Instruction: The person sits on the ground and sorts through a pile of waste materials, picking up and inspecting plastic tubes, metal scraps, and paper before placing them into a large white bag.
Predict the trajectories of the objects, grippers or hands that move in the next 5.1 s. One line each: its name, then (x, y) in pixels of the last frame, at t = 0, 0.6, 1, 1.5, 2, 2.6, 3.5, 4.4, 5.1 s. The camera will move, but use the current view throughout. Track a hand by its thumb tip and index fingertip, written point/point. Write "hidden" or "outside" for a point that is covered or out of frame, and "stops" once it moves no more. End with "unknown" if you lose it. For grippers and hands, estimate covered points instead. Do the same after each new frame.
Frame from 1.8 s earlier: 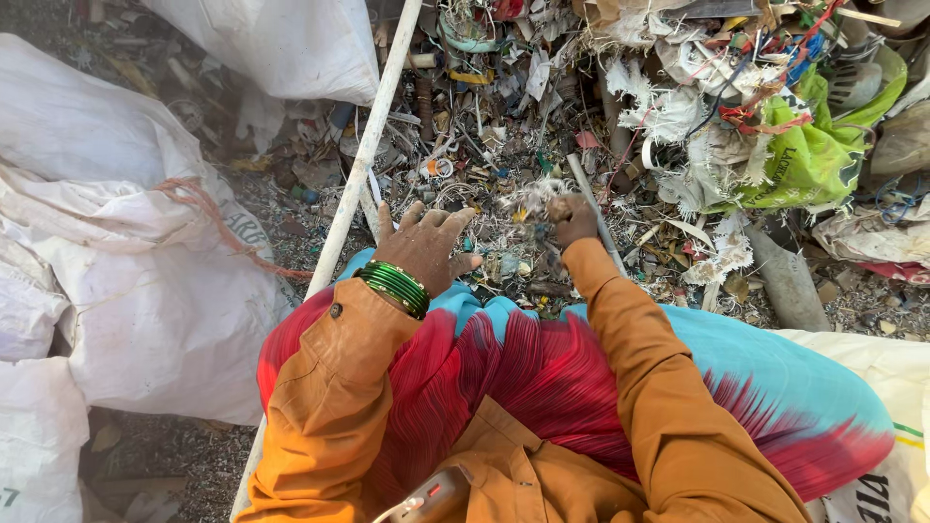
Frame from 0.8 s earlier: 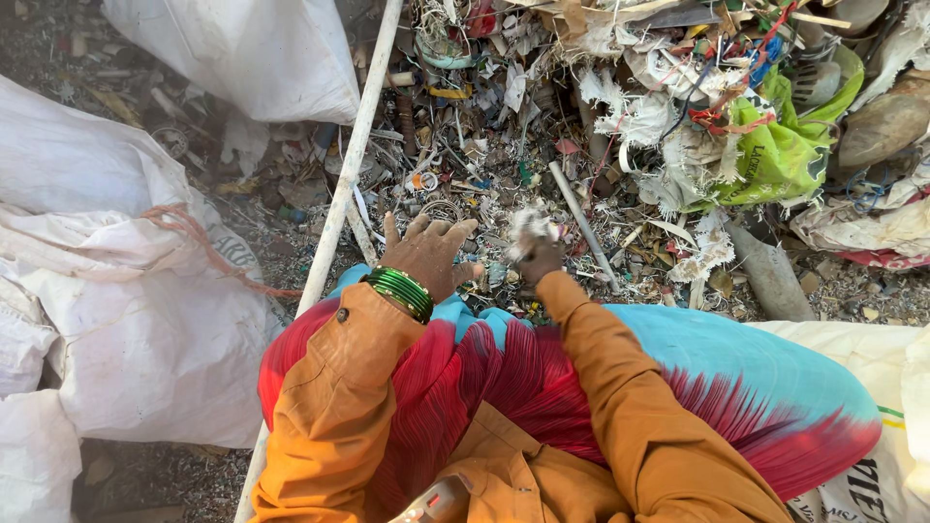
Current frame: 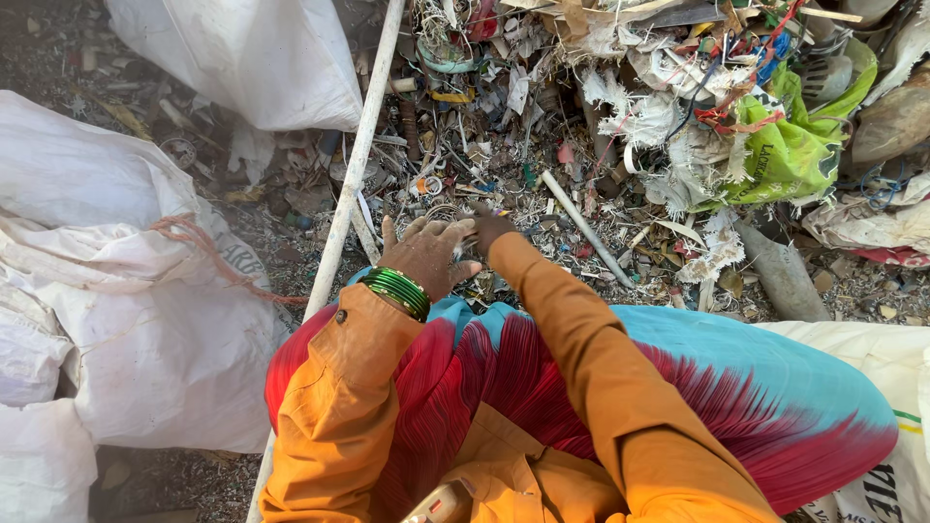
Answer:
clump of frayed white scraps: (593, 227) (659, 234) (791, 207) (920, 268) outside (822, 492) outside hidden hidden
left hand: (479, 267)/(469, 223) (482, 256)/(471, 211) (489, 247)/(479, 209) (519, 260)/(508, 224) (584, 294)/(581, 256) (565, 265)/(571, 226) (509, 266)/(506, 231) (475, 279)/(468, 250) (467, 265)/(456, 241)
right hand: (475, 242)/(464, 228) (666, 240)/(684, 230) (779, 234)/(801, 220) (917, 287)/outside outside (828, 509)/(846, 510) outside (549, 302)/(551, 272) (512, 256)/(502, 239)

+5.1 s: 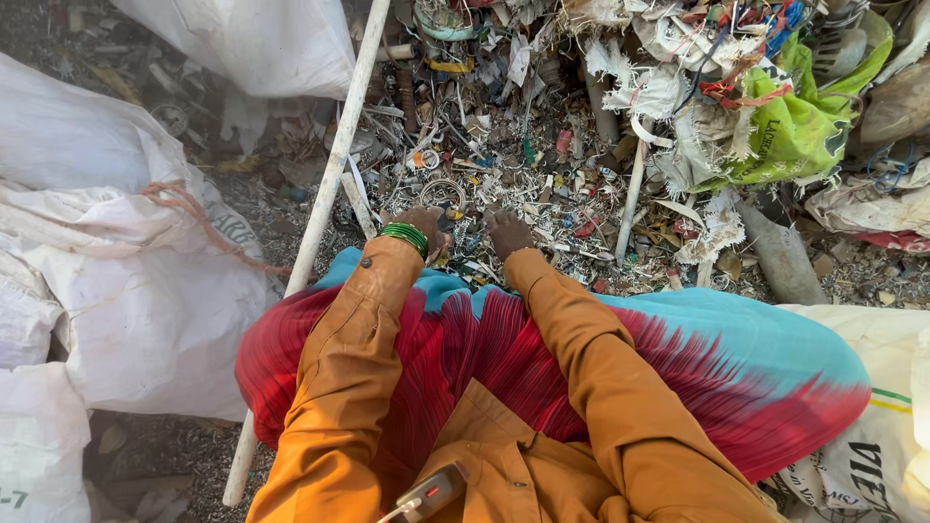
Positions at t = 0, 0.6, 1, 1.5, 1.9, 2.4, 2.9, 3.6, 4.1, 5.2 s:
left hand: (449, 238)/(439, 214) (449, 237)/(446, 211) (456, 235)/(453, 206) (458, 233)/(451, 211) (461, 231)/(454, 208) (466, 235)/(461, 210) (470, 240)/(463, 212) stops
right hand: (499, 232)/(489, 215) (561, 230)/(570, 228) (501, 228)/(508, 218) (483, 199)/(494, 207) (542, 270)/(556, 270) (503, 252)/(492, 239) (554, 218)/(556, 195) (516, 228)/(524, 215) (529, 203)/(529, 190) (501, 234)/(499, 221)

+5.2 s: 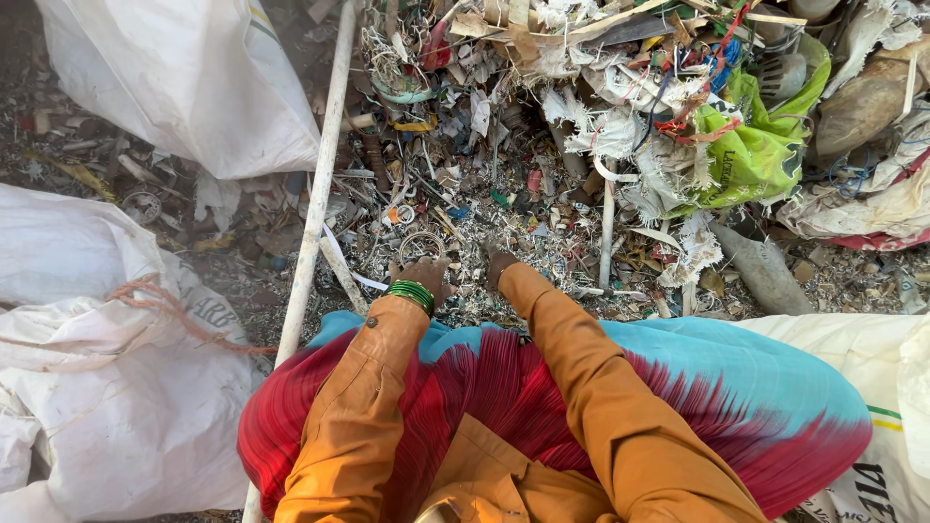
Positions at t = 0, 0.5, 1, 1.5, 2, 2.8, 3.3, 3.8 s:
right hand: (485, 271)/(481, 257) (535, 236)/(539, 225) (564, 235)/(553, 230) (481, 234)/(470, 214) (574, 252)/(577, 224) (527, 229)/(548, 216) (513, 213)/(520, 202) (587, 226)/(580, 223)

